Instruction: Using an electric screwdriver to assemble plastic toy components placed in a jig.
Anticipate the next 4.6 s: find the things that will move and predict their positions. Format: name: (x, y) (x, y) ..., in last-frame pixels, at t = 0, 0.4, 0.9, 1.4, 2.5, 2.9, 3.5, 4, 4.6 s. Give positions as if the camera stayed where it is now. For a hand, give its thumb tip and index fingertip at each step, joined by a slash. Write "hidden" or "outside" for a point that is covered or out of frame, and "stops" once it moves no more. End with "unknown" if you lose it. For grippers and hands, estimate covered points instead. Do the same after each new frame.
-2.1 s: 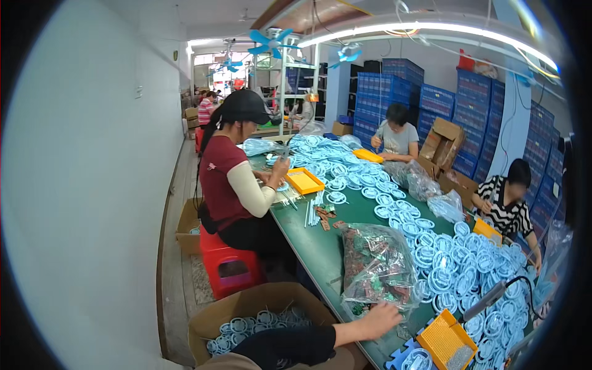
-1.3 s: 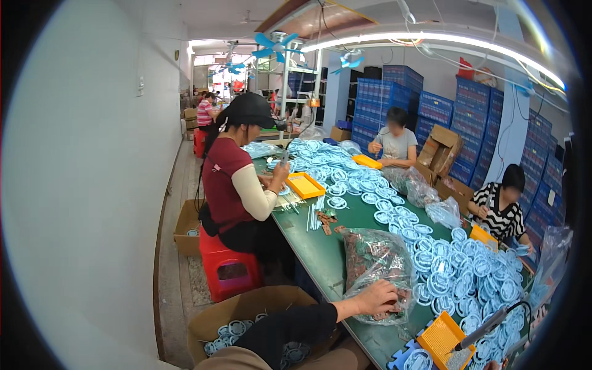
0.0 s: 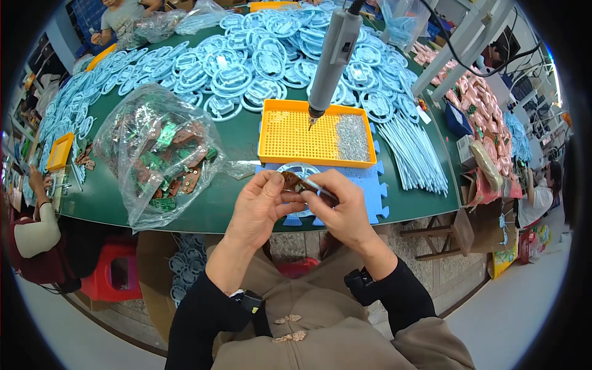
brown circuit board: (293, 182) (309, 203) (317, 189) (300, 189) stops
thin light blue plastic rod: (316, 188) (326, 205) (330, 184) (333, 193) (336, 192) (351, 171) (367, 193) (347, 195) (352, 192)
left hand: (277, 177)/(286, 178) (304, 180)/(302, 190) (290, 221)/(291, 203) (286, 220)/(293, 204) (294, 223)/(298, 204) (306, 223)/(308, 196) (297, 221)/(301, 197) (304, 222)/(306, 198) (304, 221)/(309, 195)
right hand: (306, 197)/(305, 181) (321, 206)/(317, 196) (324, 187)/(323, 178) (308, 191)/(305, 183) (311, 195)/(304, 183) (344, 180)/(336, 166) (347, 195)/(337, 184) (332, 197)/(327, 183) (336, 197)/(320, 190)

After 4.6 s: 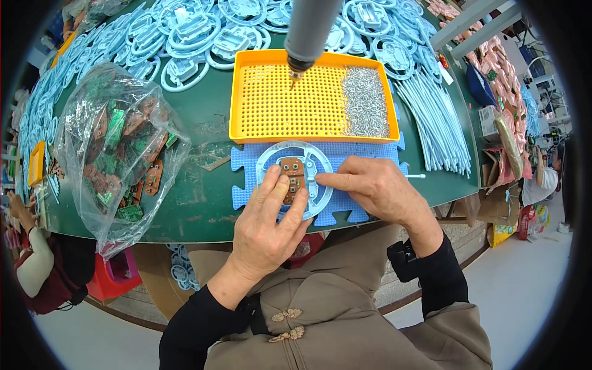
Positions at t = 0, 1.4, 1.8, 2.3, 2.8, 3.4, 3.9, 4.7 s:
grey electric screwdriver: (312, 30) (312, 30) (312, 30) (312, 30) (312, 30) (312, 30) outside outside
thin light blue plastic rod: (366, 178) (359, 179) (359, 182) (360, 184) (358, 181) (363, 169) (343, 175) (343, 175)
right hand: (345, 186)/(324, 178) (338, 192)/(318, 180) (339, 189)/(319, 179) (339, 189)/(320, 179) (337, 189)/(320, 180) (342, 185)/(324, 168) (269, 10)/outside outside

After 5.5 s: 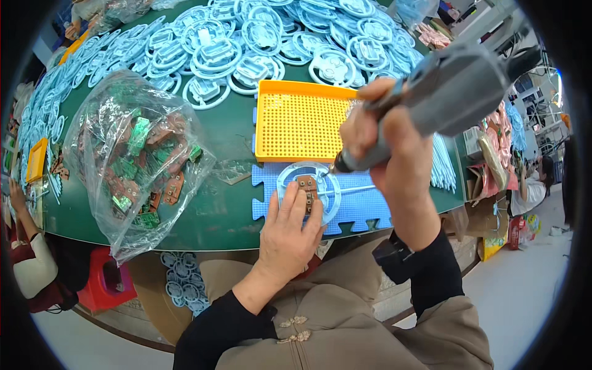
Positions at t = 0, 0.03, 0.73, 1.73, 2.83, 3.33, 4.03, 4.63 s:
grey electric screwdriver: (430, 104) (428, 114) (401, 138) (436, 178) (423, 143) (421, 138) (433, 178) (436, 165)
right hand: (394, 100)/(359, 81) (391, 125)/(358, 101) (339, 166)/(332, 139) (400, 220)/(366, 169) (372, 163)/(358, 133) (367, 155)/(353, 129) (407, 209)/(368, 166) (411, 195)/(364, 146)

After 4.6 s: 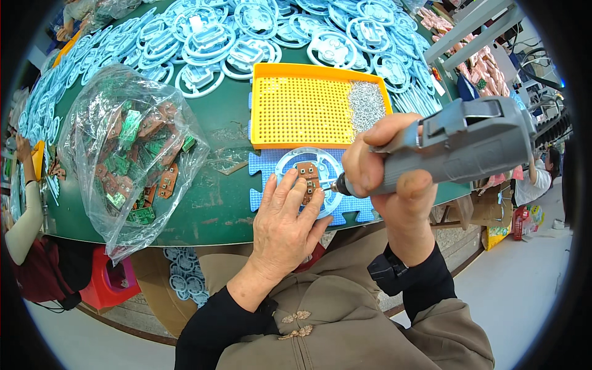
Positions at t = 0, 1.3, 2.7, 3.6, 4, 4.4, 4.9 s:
grey electric screwdriver: (444, 148) (408, 104) (337, 5) (409, 97) (379, 79) (371, 64) (345, 3)
brown circuit board: (307, 180) (308, 179) (317, 191) (316, 188) (315, 187) (314, 184) (304, 186)
light blue toy steering wheel base: (310, 182) (310, 181) (318, 191) (317, 188) (316, 188) (315, 185) (307, 186)
left hand: (325, 219)/(323, 191) (325, 216)/(322, 192) (317, 229)/(315, 207) (313, 225)/(312, 207) (313, 225)/(312, 207) (310, 219)/(308, 209) (300, 221)/(302, 206)
right hand: (423, 180)/(365, 126) (369, 136)/(341, 126) (294, 1)/(299, 11) (371, 114)/(337, 97) (325, 115)/(320, 110) (332, 83)/(323, 97) outside/(306, 3)

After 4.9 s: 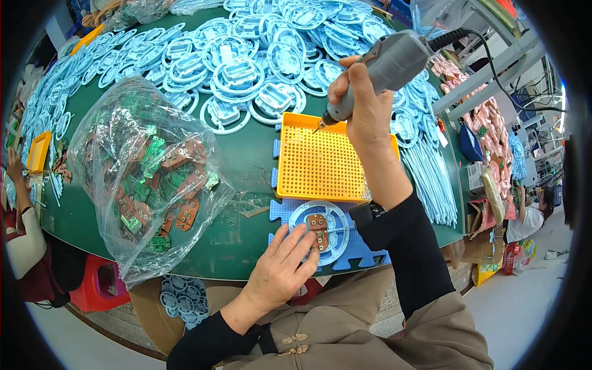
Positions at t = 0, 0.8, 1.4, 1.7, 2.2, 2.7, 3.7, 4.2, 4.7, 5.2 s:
grey electric screwdriver: (381, 74) (437, 126) (431, 236) (420, 224) (418, 234) (413, 235) (363, 71) (443, 90) (478, 239) (423, 222)
left hand: (309, 263)/(314, 251) (315, 224)/(306, 205) (319, 256)/(316, 239) (318, 261)/(311, 231) (315, 262)/(313, 232) (315, 262)/(311, 232) (310, 269)/(307, 236) (315, 237)/(304, 209) (330, 251)/(328, 251) (322, 260)/(311, 223)
right hand: (352, 63)/(344, 64) (453, 111)/(399, 89) (410, 275)/(359, 214) (365, 247)/(353, 211) (381, 272)/(350, 220) (354, 280)/(342, 240) (336, 62)/(329, 65) (429, 75)/(387, 66) (478, 277)/(411, 214) (364, 246)/(359, 213)

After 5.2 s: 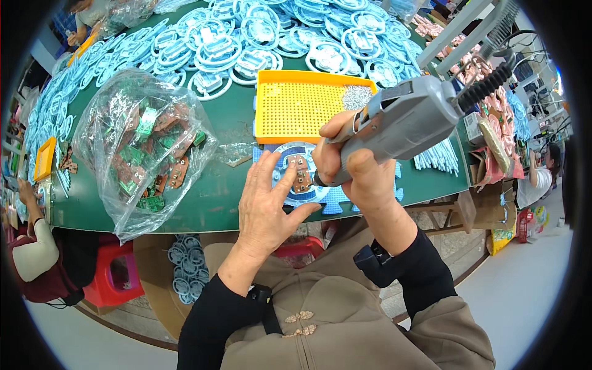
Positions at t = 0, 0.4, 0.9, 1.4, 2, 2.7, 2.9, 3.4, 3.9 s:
grey electric screwdriver: (393, 128) (391, 124) (396, 130) (396, 138) (400, 155) (438, 104) (483, 101) (446, 97) (411, 94)
brown circuit board: (299, 174) (300, 174) (300, 175) (301, 174) (298, 174) (295, 176) (310, 167) stops
left hand: (313, 207)/(295, 166) (313, 208)/(296, 166) (312, 209)/(297, 165) (312, 209)/(298, 166) (311, 206)/(296, 164) (299, 211)/(289, 168) (329, 120)/(327, 87) (353, 80)/(379, 70) (315, 29)/(326, 16)
right hand: (331, 157)/(324, 128) (349, 153)/(320, 128) (336, 177)/(328, 145) (325, 180)/(330, 160) (297, 188)/(317, 175) (393, 132)/(390, 86) (457, 109)/(456, 91) (444, 115)/(443, 84) (408, 126)/(403, 83)

